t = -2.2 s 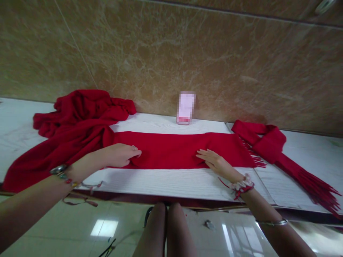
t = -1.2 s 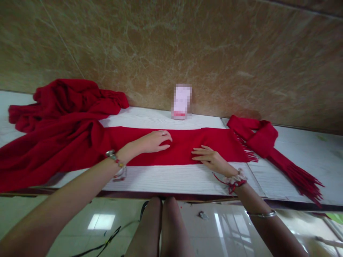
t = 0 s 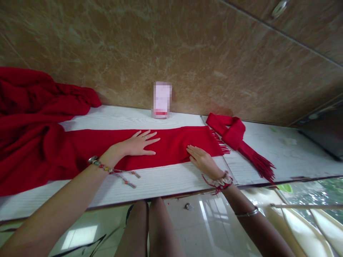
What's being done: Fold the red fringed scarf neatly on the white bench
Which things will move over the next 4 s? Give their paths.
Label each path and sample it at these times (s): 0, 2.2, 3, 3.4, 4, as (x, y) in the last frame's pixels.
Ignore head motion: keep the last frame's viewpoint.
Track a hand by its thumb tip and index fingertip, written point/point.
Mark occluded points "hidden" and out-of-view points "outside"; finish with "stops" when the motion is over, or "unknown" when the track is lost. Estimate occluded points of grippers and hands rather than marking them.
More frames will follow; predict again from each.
red fringed scarf: (107, 143) (109, 145) (113, 146) stops

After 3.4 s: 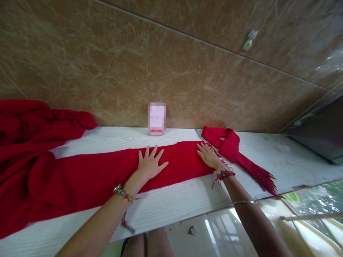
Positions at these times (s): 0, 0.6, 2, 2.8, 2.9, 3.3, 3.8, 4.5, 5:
red fringed scarf: (106, 171) (108, 171) (125, 173) (130, 159) (132, 154) (135, 160) (121, 154) (120, 154) (120, 158)
right hand: (198, 152)/(195, 145) (201, 162)/(197, 154) (184, 143)/(181, 144) (185, 140)/(183, 141) (185, 140)/(184, 141) (185, 139)/(182, 138) (185, 139)/(183, 140) (192, 147)/(189, 141) (189, 150)/(186, 144)

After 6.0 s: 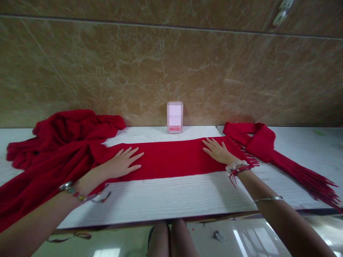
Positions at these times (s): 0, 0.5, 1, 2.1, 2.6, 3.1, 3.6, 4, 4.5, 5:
red fringed scarf: (144, 161) (128, 159) (126, 158) (130, 160) (129, 160) (131, 159) (131, 159) (130, 160) (131, 159) (133, 158)
left hand: (137, 166)/(141, 155) (165, 152)/(163, 144) (168, 162)/(168, 158) (169, 170)/(169, 171) (170, 170)/(173, 174) (171, 180)/(179, 180) (169, 181)/(178, 181) (175, 166)/(179, 157) (176, 171)/(172, 151) (169, 160)/(163, 147)
right hand: (204, 150)/(201, 142) (176, 158)/(173, 149) (180, 166)/(176, 156) (190, 170)/(187, 171) (190, 172)/(188, 176) (192, 177)/(190, 181) (207, 185)/(196, 175) (194, 164)/(190, 151) (216, 155)/(212, 148) (195, 151)/(192, 144)

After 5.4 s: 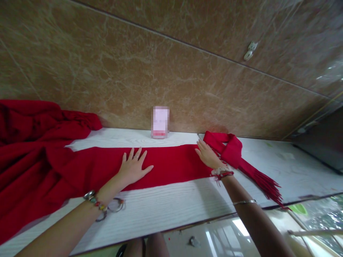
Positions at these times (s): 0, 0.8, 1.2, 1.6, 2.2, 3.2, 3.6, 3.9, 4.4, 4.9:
red fringed scarf: (108, 166) (102, 165) (101, 164) (128, 173) (127, 171) (153, 174) (149, 167) (151, 166) (151, 182) (147, 167)
right hand: (195, 150)/(194, 143) (182, 157)/(180, 149) (176, 161)/(173, 151) (157, 187)/(151, 181) (155, 179)/(153, 180) (217, 161)/(204, 157) (237, 167)/(226, 165) (230, 170)/(224, 168) (224, 163)/(222, 157) (221, 165)/(219, 159)

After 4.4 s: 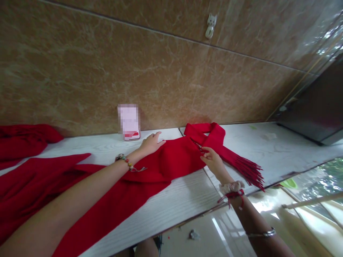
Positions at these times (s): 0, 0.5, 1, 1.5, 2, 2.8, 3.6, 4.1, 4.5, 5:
red fringed scarf: (121, 193) (114, 176) (102, 174) (102, 175) (101, 175) (101, 177) stops
left hand: (164, 142)/(161, 134) (138, 139)/(138, 143) (162, 176)/(168, 159) (155, 178)/(168, 172) (172, 156)/(171, 146) (161, 150)/(159, 144) (158, 145)/(160, 140) (164, 155)/(167, 146) stops
right hand: (201, 157)/(200, 151) (199, 159)/(197, 153) (196, 153)/(194, 147) (192, 146)/(190, 139) (191, 142)/(187, 136) (173, 150)/(169, 144) (173, 151)/(170, 145) (181, 151)/(179, 142) (186, 157)/(184, 149) (179, 149)/(177, 143)

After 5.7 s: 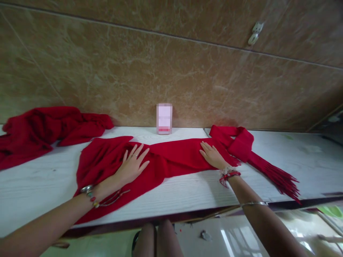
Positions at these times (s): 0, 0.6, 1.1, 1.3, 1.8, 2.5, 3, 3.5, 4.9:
red fringed scarf: (150, 164) (145, 164) (152, 163) (151, 164) (152, 162) (147, 166) (138, 167) (134, 165) (133, 168)
left hand: (148, 158)/(149, 148) (114, 143)/(114, 132) (44, 145)/(60, 136) (72, 147)/(79, 135) (52, 144)/(64, 132) (21, 161)/(55, 142) (72, 174)/(78, 176) (65, 175)/(68, 177) (35, 200)/(47, 197)
right hand: (200, 151)/(198, 144) (183, 153)/(179, 145) (171, 162)/(168, 153) (172, 161)/(168, 154) (173, 159)/(170, 156) (171, 164)/(168, 158) (158, 171)/(150, 169) (147, 165)/(140, 165) (157, 171)/(151, 172)

